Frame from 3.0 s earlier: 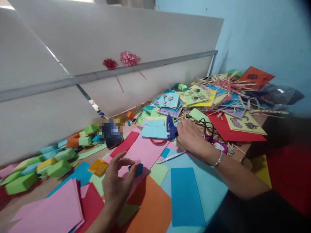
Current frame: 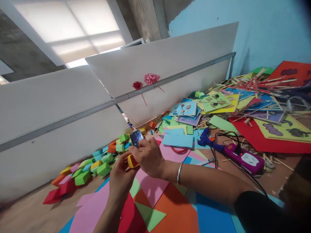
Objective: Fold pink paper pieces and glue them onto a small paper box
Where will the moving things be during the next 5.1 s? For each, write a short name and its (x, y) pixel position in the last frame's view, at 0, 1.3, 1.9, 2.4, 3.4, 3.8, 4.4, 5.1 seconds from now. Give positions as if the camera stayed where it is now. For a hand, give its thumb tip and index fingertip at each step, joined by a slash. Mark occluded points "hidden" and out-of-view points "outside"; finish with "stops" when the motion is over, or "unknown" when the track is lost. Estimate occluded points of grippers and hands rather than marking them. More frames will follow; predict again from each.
small blue paper box: hidden hidden hidden (137, 162) (130, 151) (128, 151) (126, 153) (130, 148)
small yellow paper box: (132, 161) hidden (128, 159) (129, 156) (114, 155) (115, 155) (115, 158) (116, 159)
left hand: (141, 164)/(134, 153) (129, 171)/(125, 155) (129, 159)/(126, 152) (126, 159)/(127, 152) (115, 161)/(110, 146) (114, 161)/(111, 145) (112, 157)/(115, 145) (126, 164)/(123, 145)
right hand: (135, 151)/(131, 150) (136, 158)/(123, 147) (134, 156)/(121, 143) (132, 151)/(121, 139) (126, 162)/(129, 144) (129, 157)/(126, 143) (126, 155)/(123, 147) (130, 151)/(127, 142)

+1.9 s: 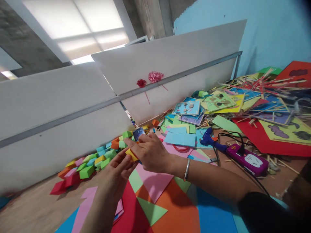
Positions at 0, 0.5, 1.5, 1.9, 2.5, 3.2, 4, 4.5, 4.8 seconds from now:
small blue paper box: hidden (140, 158) (134, 147) (132, 147) (130, 149) (134, 144) (128, 152) (129, 154) (130, 154)
small yellow paper box: (132, 155) (133, 152) (119, 151) (120, 150) (122, 152) (126, 152) (120, 148) (123, 149) (125, 149)
left hand: (132, 155)/(129, 149) (130, 155)/(130, 148) (119, 156)/(115, 141) (119, 156)/(115, 141) (116, 152)/(119, 141) (130, 159)/(127, 142) (128, 159)/(116, 145) (123, 161)/(119, 144) (123, 159)/(122, 143)
right hand: (137, 152)/(125, 139) (136, 148)/(125, 135) (130, 157)/(133, 140) (133, 153)/(130, 139) (130, 151)/(127, 143) (134, 147)/(131, 138) (136, 154)/(128, 145) (134, 160)/(121, 140) (133, 158)/(125, 140)

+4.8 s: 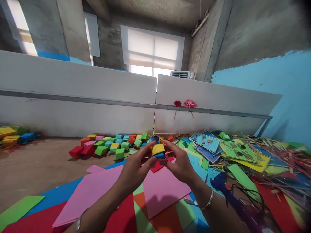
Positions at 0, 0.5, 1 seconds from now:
right hand: (159, 160)/(160, 142) (157, 164)/(158, 143) (158, 162)/(157, 149)

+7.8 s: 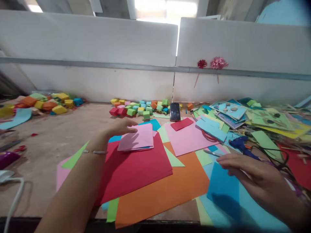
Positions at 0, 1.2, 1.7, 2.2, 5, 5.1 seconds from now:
square pink paper sheet: (137, 137) (138, 139) (145, 137) (149, 137) (159, 145) (158, 149)
right hand: (230, 167)/(220, 163) (169, 127)/(157, 119) (158, 138)/(163, 140) (159, 135)/(165, 140) (159, 131)/(163, 135) (160, 136)/(162, 140)

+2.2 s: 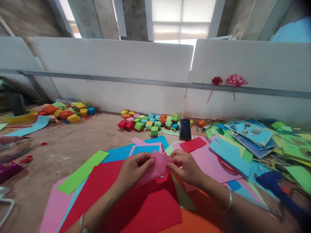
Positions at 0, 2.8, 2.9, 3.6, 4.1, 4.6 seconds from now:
square pink paper sheet: (156, 166) (169, 183) (166, 184) (172, 176) (175, 167) (174, 175)
right hand: (168, 163)/(175, 170) (169, 159)/(173, 165) (169, 163)/(171, 169) (177, 157)/(177, 161) (184, 150)/(183, 153) (178, 157)/(179, 159)

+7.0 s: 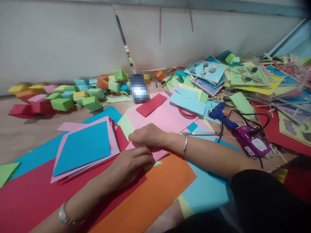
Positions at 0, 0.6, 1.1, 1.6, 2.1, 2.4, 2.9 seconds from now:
square pink paper sheet: (155, 152) (146, 149) (139, 150) (131, 161) (134, 161) (134, 160) (138, 162)
left hand: (149, 161)/(154, 165) (152, 162)/(160, 159) (151, 164)/(166, 157) (154, 167)/(162, 154) (170, 192)/(157, 158) (160, 197)/(142, 167) (128, 225)/(109, 201)

